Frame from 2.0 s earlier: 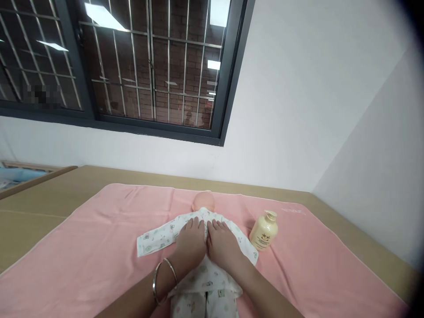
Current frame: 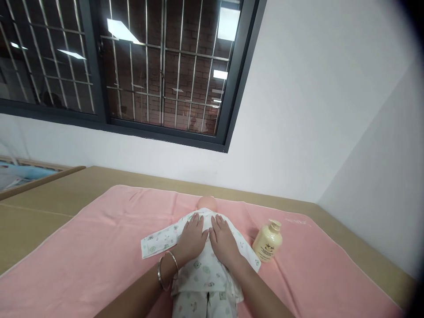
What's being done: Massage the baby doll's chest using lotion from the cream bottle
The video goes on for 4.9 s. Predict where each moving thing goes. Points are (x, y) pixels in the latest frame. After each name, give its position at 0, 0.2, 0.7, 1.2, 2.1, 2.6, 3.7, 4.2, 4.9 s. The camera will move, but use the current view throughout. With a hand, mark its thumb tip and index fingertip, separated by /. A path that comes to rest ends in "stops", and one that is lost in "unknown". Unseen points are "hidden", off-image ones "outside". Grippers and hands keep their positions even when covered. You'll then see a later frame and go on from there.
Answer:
left hand: (205, 231)/(204, 218) (205, 243)/(207, 238) (205, 230)/(204, 219) (206, 230)/(207, 225) (205, 228)/(206, 219) (203, 229)/(206, 219) (203, 236)/(206, 231) (208, 247)/(208, 233) (209, 231)/(208, 227)
right hand: (212, 229)/(212, 217) (214, 242)/(210, 229) (212, 230)/(212, 219) (210, 233)/(211, 219) (209, 230)/(211, 218) (209, 230)/(210, 218) (211, 238)/(208, 226) (210, 245)/(209, 227) (211, 231)/(211, 218)

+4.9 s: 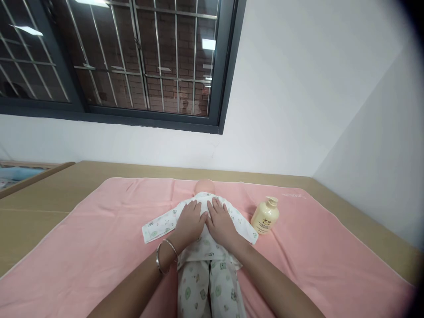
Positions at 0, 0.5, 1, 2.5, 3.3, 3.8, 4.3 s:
left hand: (206, 214)/(206, 210) (205, 211)/(201, 199) (211, 222)/(210, 211) (204, 219)/(205, 223) (195, 210)/(196, 198) (196, 210)/(197, 198) (212, 238)/(204, 237)
right hand: (208, 214)/(207, 202) (207, 214)/(208, 200) (204, 231)/(200, 209) (210, 221)/(206, 212) (203, 219)/(201, 203) (205, 216)/(205, 199) (217, 237)/(216, 235)

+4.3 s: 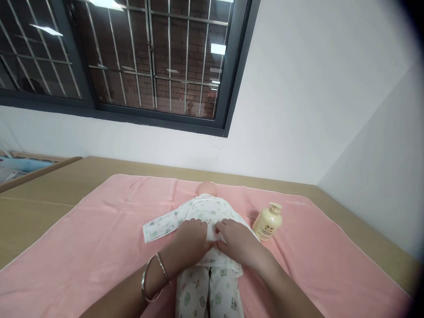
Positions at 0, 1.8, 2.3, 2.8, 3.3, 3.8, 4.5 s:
right hand: (218, 239)/(217, 237) (228, 269)/(216, 270) (226, 268)/(217, 270) (219, 282)/(220, 276) (223, 301)/(221, 283) unknown

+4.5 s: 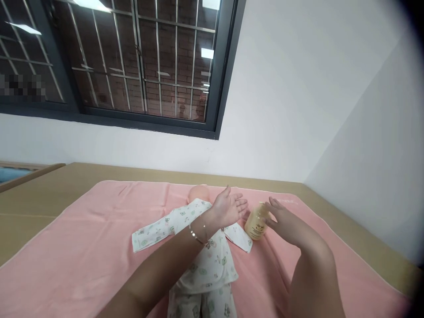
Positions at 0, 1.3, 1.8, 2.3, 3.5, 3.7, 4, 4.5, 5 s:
left hand: (231, 186)/(243, 195) (200, 210)/(211, 205) (195, 203)/(220, 207) (215, 220)/(227, 213) (189, 206)/(194, 201) (189, 207)/(194, 202) (190, 208)/(194, 202) (197, 216)/(192, 205) (198, 216)/(198, 207)
right hand: (265, 216)/(263, 204) (193, 278)/(191, 234) (192, 266)/(200, 216) (197, 255)/(194, 217) (195, 229)/(188, 215) (202, 216)/(205, 205) (195, 230)/(188, 216) (214, 209)/(213, 210) (204, 216)/(201, 207)

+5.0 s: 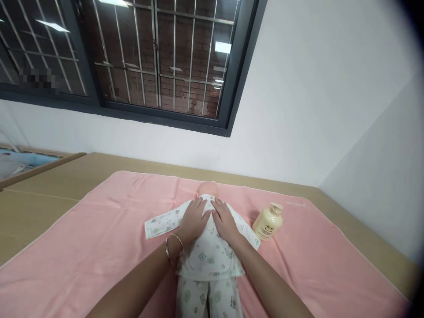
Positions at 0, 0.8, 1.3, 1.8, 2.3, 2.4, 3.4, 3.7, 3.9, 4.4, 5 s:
right hand: (214, 211)/(210, 202) (214, 210)/(212, 201) (213, 222)/(208, 207) (213, 211)/(212, 201) (213, 211)/(213, 201) (213, 211)/(213, 201) (213, 215)/(210, 206) (218, 206)/(220, 200) (216, 212)/(215, 203) (215, 208)/(215, 199) (213, 212)/(208, 206)

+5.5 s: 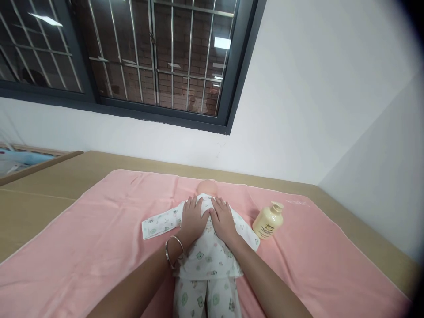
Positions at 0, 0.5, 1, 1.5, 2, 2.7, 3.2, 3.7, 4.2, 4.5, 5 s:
left hand: (206, 210)/(202, 200) (205, 210)/(203, 200) (206, 210)/(203, 200) (205, 211)/(207, 202) (202, 210)/(206, 202) (207, 213)/(211, 213) (204, 211)/(202, 201) (204, 209)/(208, 202) (204, 209)/(204, 199) stops
right hand: (212, 209)/(211, 199) (212, 209)/(210, 199) (212, 209)/(211, 199) (212, 208)/(212, 199) (209, 218)/(204, 206) (211, 214)/(207, 206) (211, 209)/(213, 198) (210, 210)/(206, 201) (210, 210)/(211, 198) (210, 210)/(211, 199) unknown

